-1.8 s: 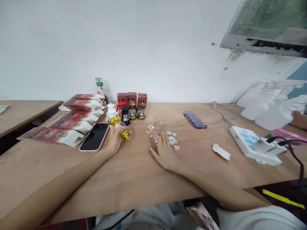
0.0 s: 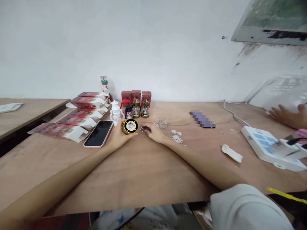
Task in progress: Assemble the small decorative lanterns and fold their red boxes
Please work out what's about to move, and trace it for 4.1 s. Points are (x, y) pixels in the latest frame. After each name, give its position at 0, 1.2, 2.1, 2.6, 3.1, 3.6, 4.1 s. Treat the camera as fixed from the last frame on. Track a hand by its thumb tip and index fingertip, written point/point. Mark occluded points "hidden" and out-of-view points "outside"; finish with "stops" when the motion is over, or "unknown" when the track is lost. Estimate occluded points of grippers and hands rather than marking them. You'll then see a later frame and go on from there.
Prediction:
shiny gold mini lantern: (130, 127) (135, 132) (135, 134) (136, 135) (133, 129) (135, 133) (136, 134)
small silver button battery: hidden hidden hidden hidden hidden (144, 128) (140, 134)
left hand: (138, 133)/(128, 122) (137, 138)/(134, 125) (135, 136)/(132, 128) (137, 138)/(139, 129) (135, 134)/(134, 125) (135, 136)/(136, 128) (136, 136)/(137, 128)
right hand: (146, 130)/(139, 127) (144, 130)/(144, 131) (141, 133)/(139, 134) (139, 135)/(138, 136) (143, 132)/(141, 132) (146, 129)/(144, 129) (142, 133)/(141, 134)

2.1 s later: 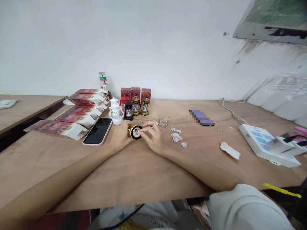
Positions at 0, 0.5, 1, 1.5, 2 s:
small silver button battery: hidden hidden hidden (144, 125) (140, 131)
left hand: (135, 133)/(132, 126) (136, 135)/(138, 126) (135, 131)/(134, 123) (135, 134)/(136, 126) (136, 134)/(137, 126)
right hand: (141, 131)/(139, 132) (139, 133)/(138, 134) (143, 130)/(140, 130) (146, 127)/(144, 127) (141, 131)/(141, 131)

